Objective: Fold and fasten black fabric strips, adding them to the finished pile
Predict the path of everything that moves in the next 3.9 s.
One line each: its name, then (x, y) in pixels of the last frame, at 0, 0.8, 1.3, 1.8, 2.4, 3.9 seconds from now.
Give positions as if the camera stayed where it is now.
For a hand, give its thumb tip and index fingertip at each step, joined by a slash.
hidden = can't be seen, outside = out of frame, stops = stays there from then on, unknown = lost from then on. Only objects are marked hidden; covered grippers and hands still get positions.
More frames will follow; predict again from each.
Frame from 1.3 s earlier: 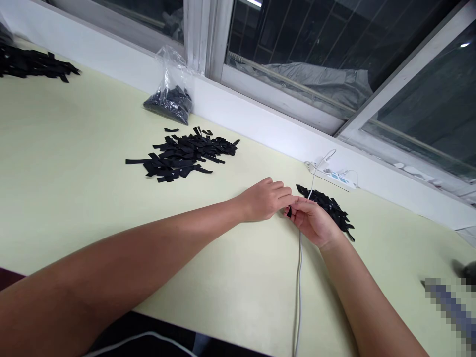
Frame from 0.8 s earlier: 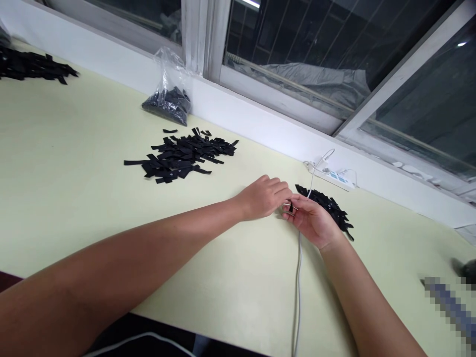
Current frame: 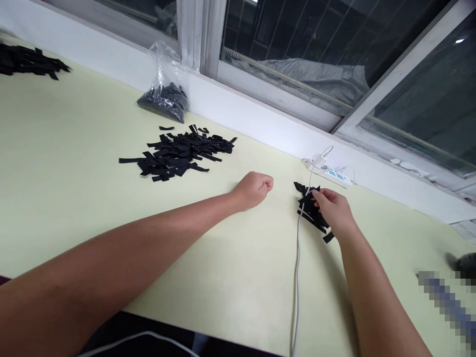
left hand: (261, 189)/(264, 195) (261, 195)/(263, 201) (257, 189)/(257, 193) (255, 183)/(256, 189) (253, 175)/(242, 165) (269, 192)/(276, 193)
right hand: (311, 191)/(311, 198) (354, 194)/(352, 191) (328, 189)/(324, 187) (319, 189)/(315, 187) (309, 190)/(305, 189) (289, 199)/(288, 190)

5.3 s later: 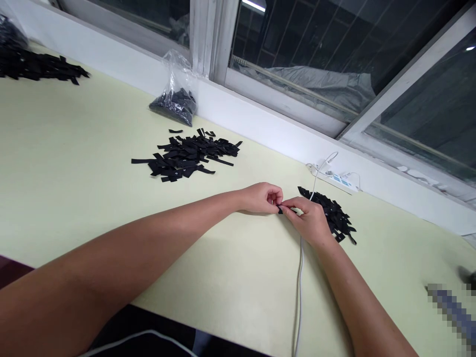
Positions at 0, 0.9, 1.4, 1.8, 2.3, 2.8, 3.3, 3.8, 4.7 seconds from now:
black fabric strip: (280, 209) (277, 210) (279, 208) (279, 204) (279, 200) (279, 198) (284, 196) (290, 193) (293, 211)
left hand: (277, 212)/(280, 207) (276, 217)/(273, 210) (279, 215)/(276, 208) (276, 203)/(280, 203) (281, 207)/(281, 199) (275, 197)/(279, 199) (274, 195)/(278, 192) (268, 213)/(271, 214) (284, 197)/(289, 202)
right hand: (283, 208)/(280, 208) (282, 211)/(277, 213) (282, 208)/(279, 210) (283, 207)/(281, 206) (285, 206)/(283, 207) (284, 207)/(281, 205) (289, 202)/(288, 204) (292, 200)/(293, 204) (288, 200)/(284, 204)

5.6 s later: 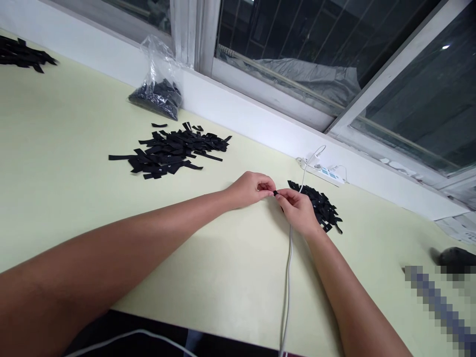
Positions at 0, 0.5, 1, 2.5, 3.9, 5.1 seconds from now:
black fabric strip: (277, 196) (279, 203) (280, 203) (277, 197) (268, 189) (270, 186)
left hand: (271, 194)/(275, 193) (271, 195)/(274, 195) (272, 197)/(274, 196) (271, 196)/(272, 194) (264, 180)/(265, 183) (264, 181)/(264, 184)
right hand: (277, 197)/(274, 198) (278, 198)/(271, 198) (280, 198)/(273, 196) (278, 201)/(273, 196) (277, 198)/(275, 188) (263, 203)/(262, 206)

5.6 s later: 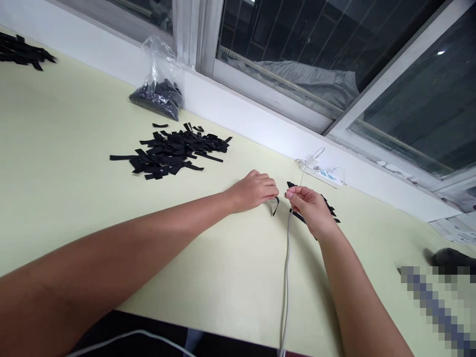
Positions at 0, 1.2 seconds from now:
right hand: (287, 192)/(288, 193) (281, 199)/(281, 200)

